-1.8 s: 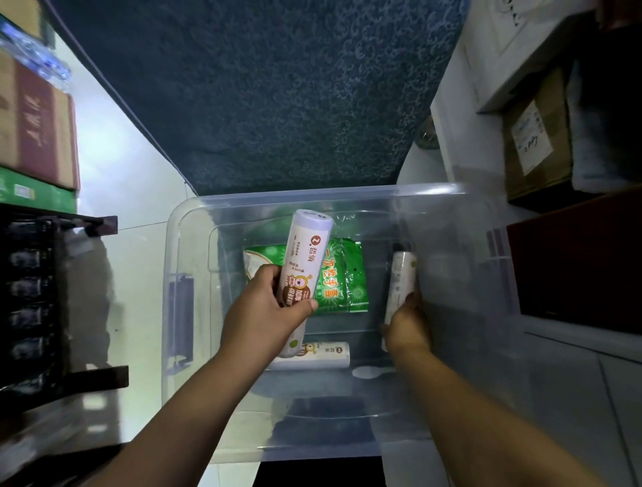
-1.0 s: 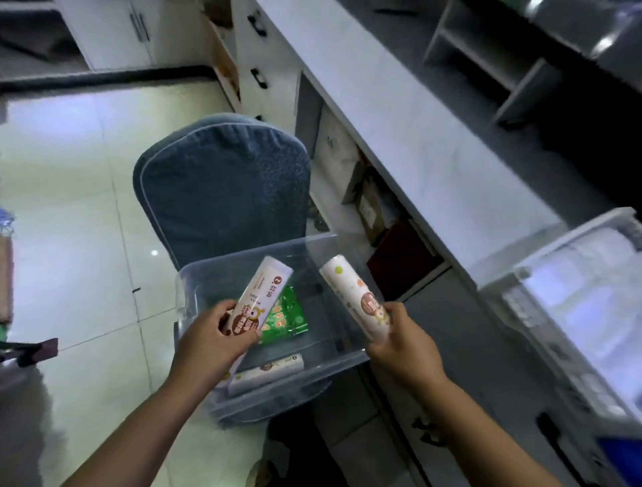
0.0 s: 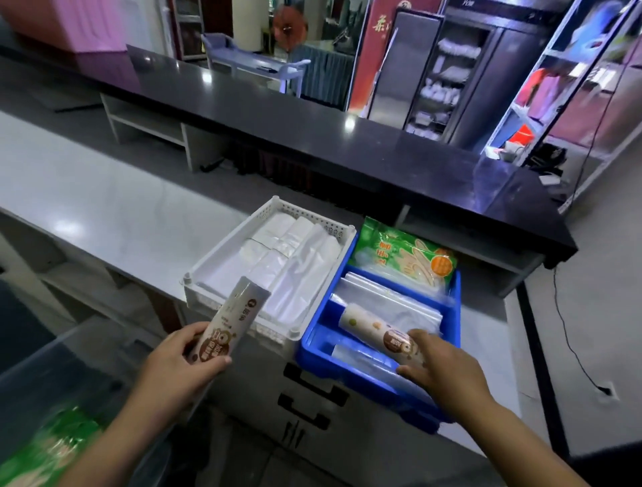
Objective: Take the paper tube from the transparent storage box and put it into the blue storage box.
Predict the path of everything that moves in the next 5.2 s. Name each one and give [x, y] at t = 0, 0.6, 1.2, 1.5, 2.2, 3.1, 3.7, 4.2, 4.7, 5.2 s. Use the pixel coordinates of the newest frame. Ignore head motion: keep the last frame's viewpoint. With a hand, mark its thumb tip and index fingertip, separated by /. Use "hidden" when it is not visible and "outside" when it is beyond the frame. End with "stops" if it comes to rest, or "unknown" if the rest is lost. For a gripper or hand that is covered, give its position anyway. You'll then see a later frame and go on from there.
white printed paper tube: [225, 331] [298, 290] [394, 270] [436, 311] [438, 312] [374, 355] [380, 364] [380, 364] [380, 364] hidden
white printed paper tube: [383, 336] [383, 334] [389, 327] [389, 327] [389, 327] [389, 327] [398, 327] hidden hidden hidden
plain cling film roll: [379, 372] [379, 372] [379, 372] [379, 372] [392, 349] [319, 251] [348, 272] [378, 336] [384, 349] [367, 346]
left hand: [229, 364]/[221, 330] [309, 312]/[290, 283] [368, 320]/[363, 304] [352, 338]/[349, 331] [361, 338]/[378, 309] [284, 226]/[287, 213] [318, 248]/[320, 233] [333, 289]/[340, 283] [313, 283]/[323, 282] [226, 323]/[237, 319]
right hand: [394, 365]/[402, 332] [394, 346]/[392, 333] [390, 318]/[403, 294] [427, 351]/[451, 326] [426, 352]/[451, 330] [395, 375]/[398, 344] [408, 354]/[419, 332] [402, 363]/[411, 332] [408, 354]/[409, 328] [335, 332]/[328, 328]

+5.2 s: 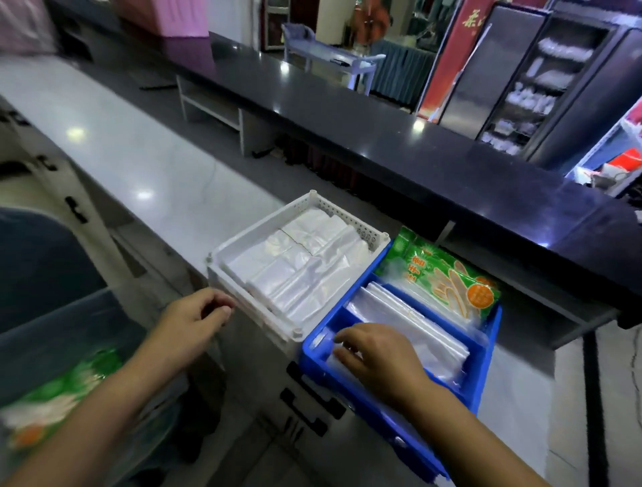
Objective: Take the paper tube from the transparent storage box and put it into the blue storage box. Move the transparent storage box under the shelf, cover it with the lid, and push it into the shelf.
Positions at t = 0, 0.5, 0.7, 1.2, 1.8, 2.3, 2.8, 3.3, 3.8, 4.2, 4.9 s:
transparent storage box: [75, 377] [75, 377] [75, 377] [59, 398] [73, 405] [66, 417] outside outside outside outside outside
left hand: [224, 312]/[233, 310] outside outside outside outside [10, 335]/[12, 329] [35, 419]/[44, 407] outside outside outside outside
right hand: [331, 346]/[327, 340] [115, 376]/[121, 369] [40, 408]/[50, 404] [74, 406]/[78, 407] [73, 406]/[95, 402] [49, 447]/[57, 448] outside outside unknown

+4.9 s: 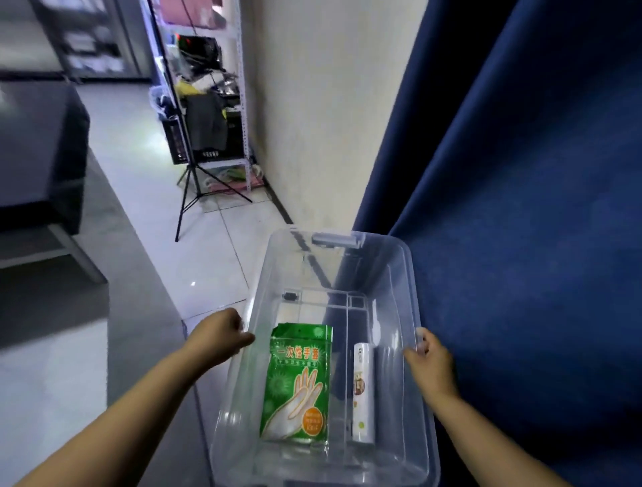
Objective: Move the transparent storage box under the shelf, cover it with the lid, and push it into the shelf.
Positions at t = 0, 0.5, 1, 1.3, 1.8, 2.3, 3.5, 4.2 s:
transparent storage box: [329, 367] [275, 240] [232, 170] [212, 143] [166, 108] [79, 80] [0, 37] [54, 44]
left hand: [248, 336]/[236, 334] [214, 237]/[206, 236] [180, 170]/[174, 171] [163, 145]/[159, 145] [122, 117]/[119, 117] [31, 87]/[26, 85] outside [29, 41]/[25, 41]
right hand: [410, 351]/[414, 332] [329, 227]/[325, 219] [276, 162]/[277, 158] [246, 136]/[245, 133] [196, 102]/[192, 99] [118, 78]/[117, 74] [41, 39]/[42, 37] [88, 52]/[95, 53]

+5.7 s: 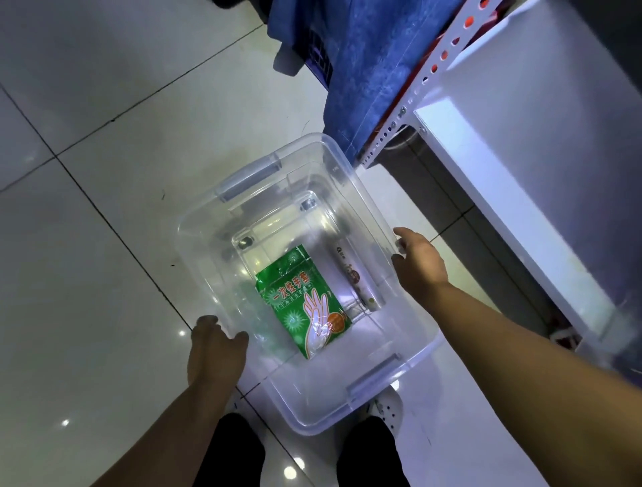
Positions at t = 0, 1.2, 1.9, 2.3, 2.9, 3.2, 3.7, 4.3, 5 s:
transparent box lid: [614, 346] outside [475, 311] [315, 269] [313, 270] [313, 272] [309, 268] [310, 273] [312, 276]
left hand: [241, 331]/[220, 321] [458, 363]/[463, 332] [502, 291]/[492, 289] [251, 298]/[257, 287] [226, 308]/[215, 319] [238, 314]/[202, 273] [277, 350]/[299, 283] [274, 293]/[278, 246] [246, 202]/[237, 174]
right hand: [399, 254]/[397, 230] outside outside [302, 449]/[335, 439] [347, 404]/[375, 401] [349, 401]/[376, 400] [362, 381]/[371, 393] [336, 333]/[363, 313] [293, 271]/[308, 235]

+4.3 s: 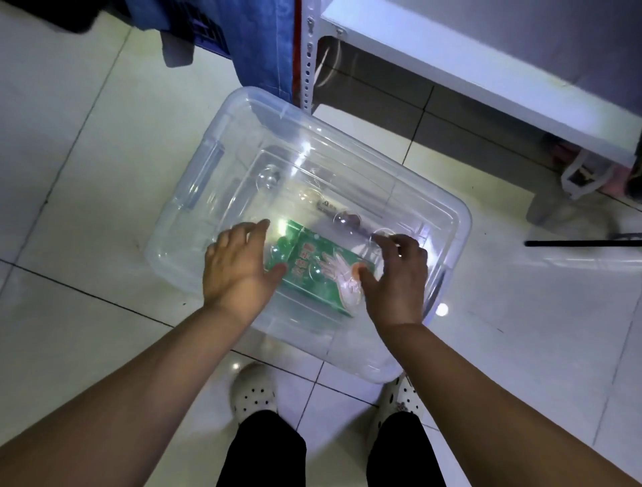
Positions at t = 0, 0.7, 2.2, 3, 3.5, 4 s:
transparent storage box: [309, 241] [309, 241] [509, 244] outside outside outside
transparent box lid: [309, 231] [306, 229] [497, 219] outside outside outside
left hand: [284, 264]/[263, 217] [209, 195]/[186, 174] [347, 281]/[326, 273] outside outside outside
right hand: [363, 269]/[378, 236] [292, 236]/[286, 194] outside outside outside outside

